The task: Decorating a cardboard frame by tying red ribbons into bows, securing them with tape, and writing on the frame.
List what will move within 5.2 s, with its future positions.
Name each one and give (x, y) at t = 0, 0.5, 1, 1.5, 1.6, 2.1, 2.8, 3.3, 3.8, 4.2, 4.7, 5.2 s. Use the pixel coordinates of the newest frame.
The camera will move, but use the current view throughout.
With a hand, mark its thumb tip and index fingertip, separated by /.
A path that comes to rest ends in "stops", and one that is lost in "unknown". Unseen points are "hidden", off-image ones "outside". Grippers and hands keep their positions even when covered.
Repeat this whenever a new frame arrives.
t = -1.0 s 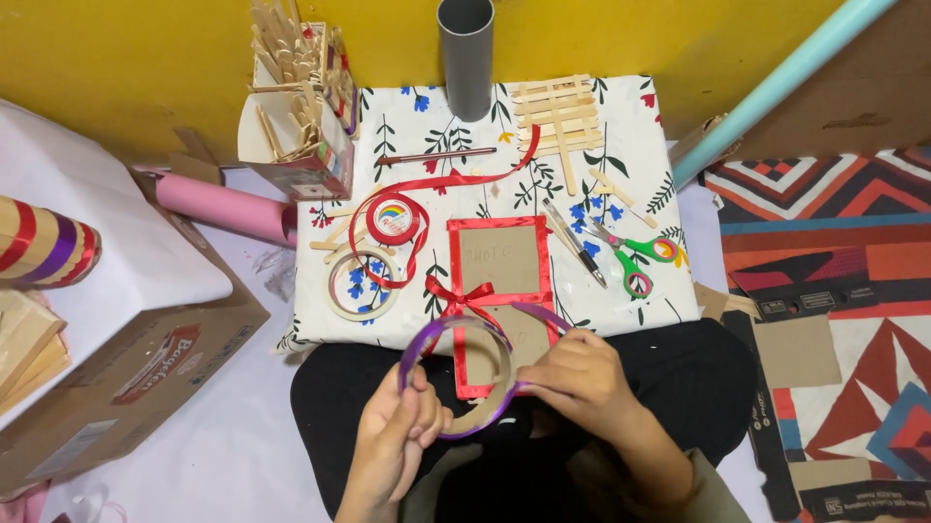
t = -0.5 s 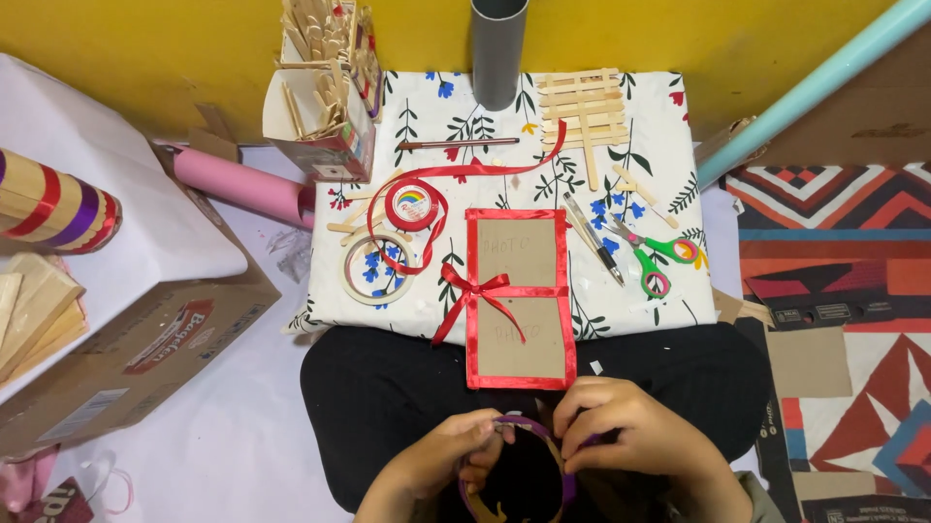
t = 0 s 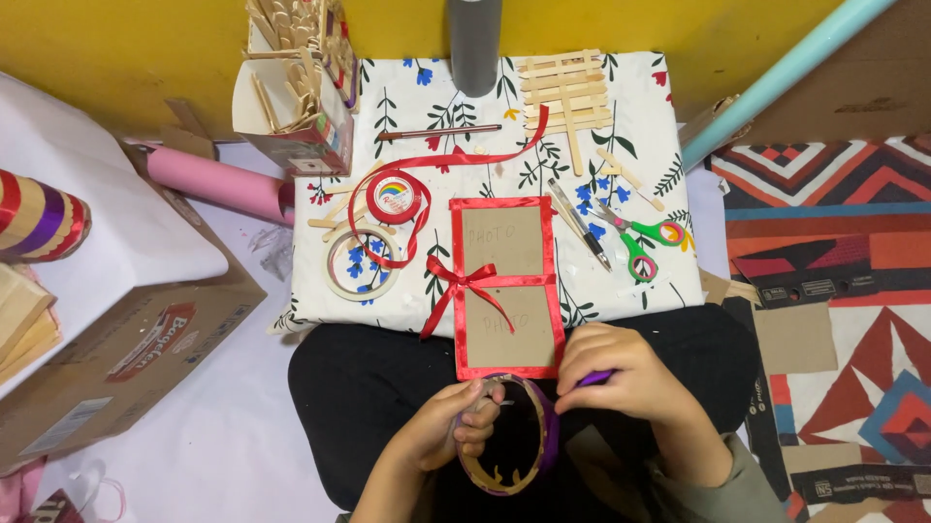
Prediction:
purple ribbon roll: (506, 434) (527, 464) (533, 404) (535, 399) (533, 397) (524, 381) (497, 283) (410, 113) (399, 112) stops
left hand: (477, 373)/(498, 397) (528, 410)/(539, 437) (525, 416)/(528, 405) (503, 395)/(513, 395) (501, 392)/(514, 388) (480, 356)/(501, 361) (470, 303)/(481, 295) (431, 142)/(424, 135) (445, 154)/(418, 111) (431, 343)/(436, 347) (461, 357)/(469, 352) (476, 370)/(481, 362)
right hand: (555, 417)/(567, 395) (565, 457)/(569, 435) (561, 402)/(563, 385) (567, 394)/(564, 382) (566, 392)/(562, 382) (562, 371)/(554, 362) (591, 331)/(593, 327) (644, 252)/(644, 245) (662, 246)/(668, 236) (582, 318)/(575, 337) (556, 334)/(550, 334) (566, 335)/(565, 318)

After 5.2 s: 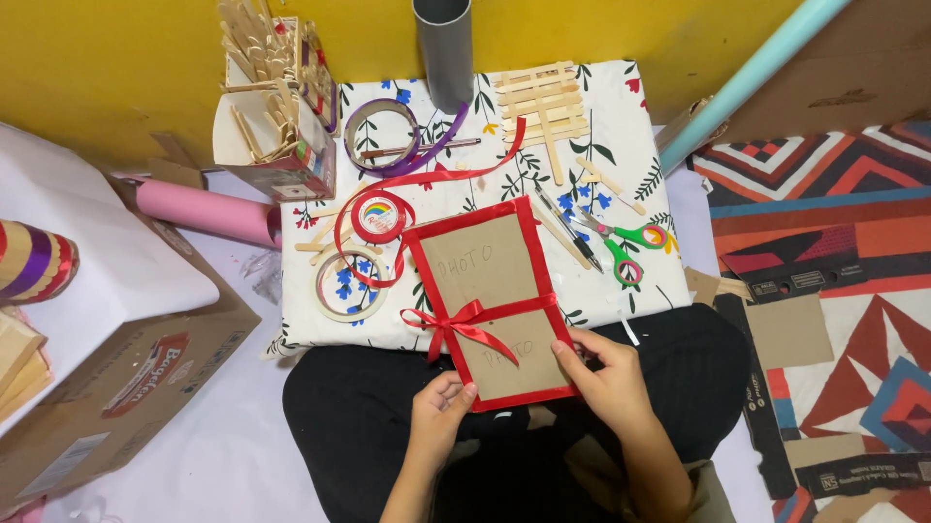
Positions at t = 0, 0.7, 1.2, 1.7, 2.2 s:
cardboard photo frame with red ribbon bow: (490, 309) (482, 280) (440, 286) (410, 302) (398, 300)
left hand: (472, 389)/(476, 381) (460, 399)/(471, 358) (496, 379)/(480, 343) (490, 373)/(475, 339) (471, 374)/(426, 347)
right hand: (558, 351)/(557, 334) (549, 313)/(538, 306) (549, 349)/(541, 339) (516, 388)/(516, 380) (598, 304)/(597, 287)

